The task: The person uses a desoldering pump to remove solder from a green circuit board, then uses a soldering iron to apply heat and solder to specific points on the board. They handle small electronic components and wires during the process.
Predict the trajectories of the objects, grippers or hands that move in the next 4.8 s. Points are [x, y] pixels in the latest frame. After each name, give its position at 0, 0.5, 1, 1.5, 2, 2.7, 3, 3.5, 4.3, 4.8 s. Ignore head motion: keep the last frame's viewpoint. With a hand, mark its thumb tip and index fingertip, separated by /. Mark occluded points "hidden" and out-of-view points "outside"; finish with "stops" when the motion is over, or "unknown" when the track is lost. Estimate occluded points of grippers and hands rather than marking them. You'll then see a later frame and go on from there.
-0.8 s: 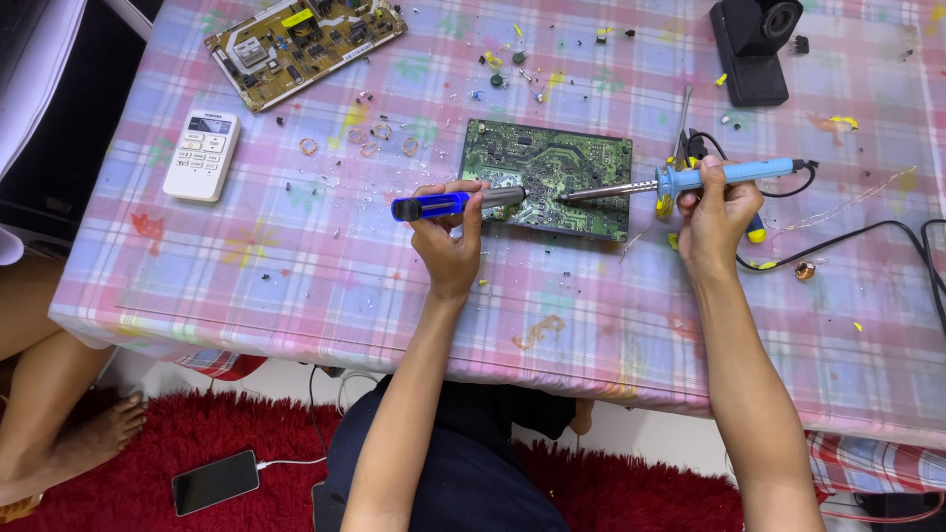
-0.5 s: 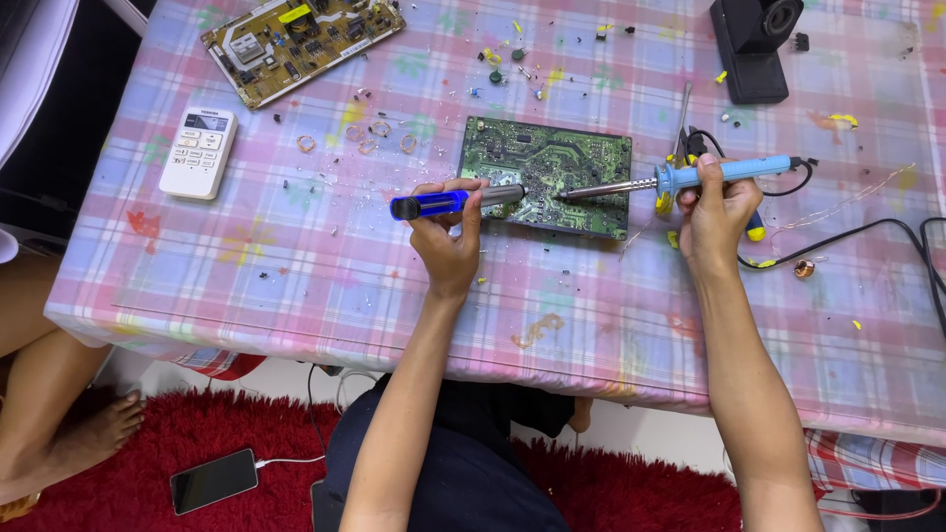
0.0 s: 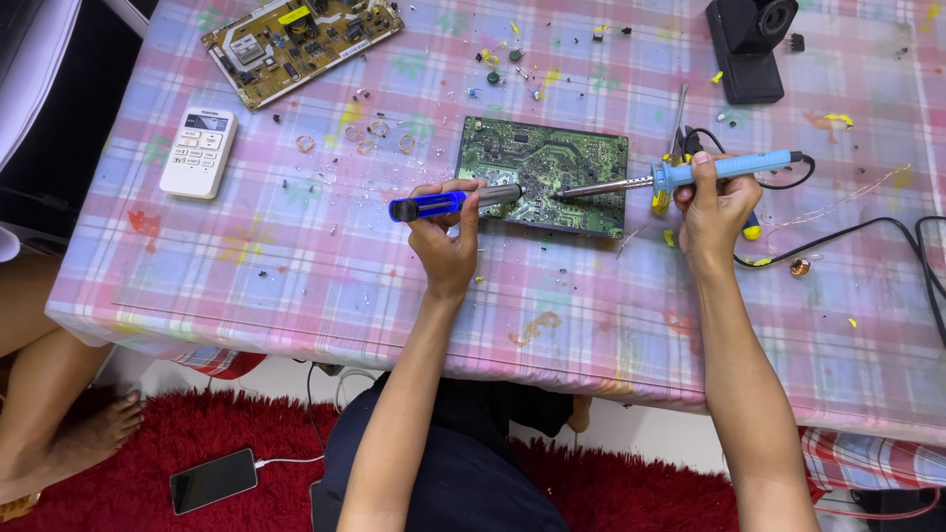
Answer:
blue desoldering pump: [452, 202] [454, 209] [465, 211] [470, 205] [465, 203] [453, 205] [430, 201] [420, 201] [411, 199] [409, 197]
light blue soldering iron: [692, 174] [694, 177] [693, 176] [691, 156] [628, 77] [689, 154] [687, 162] [658, 176] [655, 178] [665, 176]
left hand: [477, 194]/[443, 187] [478, 198]/[444, 194] [493, 203]/[460, 196] [495, 205]/[474, 188] [488, 201]/[466, 187] [476, 204]/[457, 188] [456, 196]/[422, 190] [443, 196]/[405, 187] [439, 194]/[400, 183] [433, 194]/[411, 182]
right hand: [700, 150]/[694, 164] [698, 152]/[690, 168] [710, 152]/[698, 166] [700, 133]/[699, 146] [599, 86]/[609, 91] [694, 132]/[695, 143] [702, 140]/[692, 152] [669, 154]/[662, 165] [667, 155]/[661, 168] [681, 152]/[671, 165]

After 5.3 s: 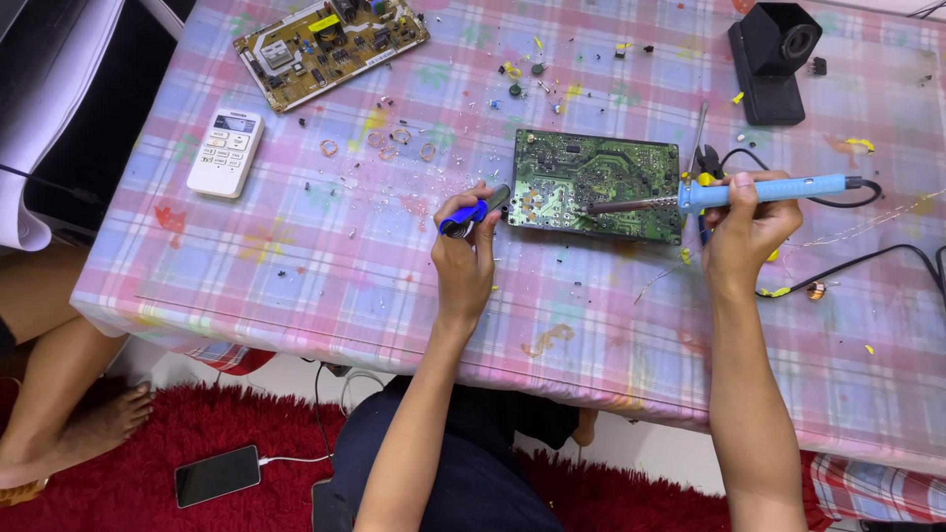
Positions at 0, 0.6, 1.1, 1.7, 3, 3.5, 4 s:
blue desoldering pump: [473, 213] [453, 212] [455, 224] [476, 222] [480, 221] [467, 221] [461, 224]
light blue soldering iron: [718, 195] [713, 201] [638, 137] [712, 174] [709, 165] [654, 113] [656, 140]
left hand: [493, 217]/[477, 200] [476, 220]/[461, 201] [483, 230]/[462, 216] [504, 230]/[486, 214] [506, 227]/[486, 211] [494, 232]/[475, 210] [486, 227]/[468, 209]
right hand: [742, 173]/[734, 192] [730, 177]/[730, 195] [620, 145]/[623, 132] [720, 147]/[714, 167] [709, 141]/[708, 155] [627, 110]/[646, 117] [630, 143]/[635, 143]

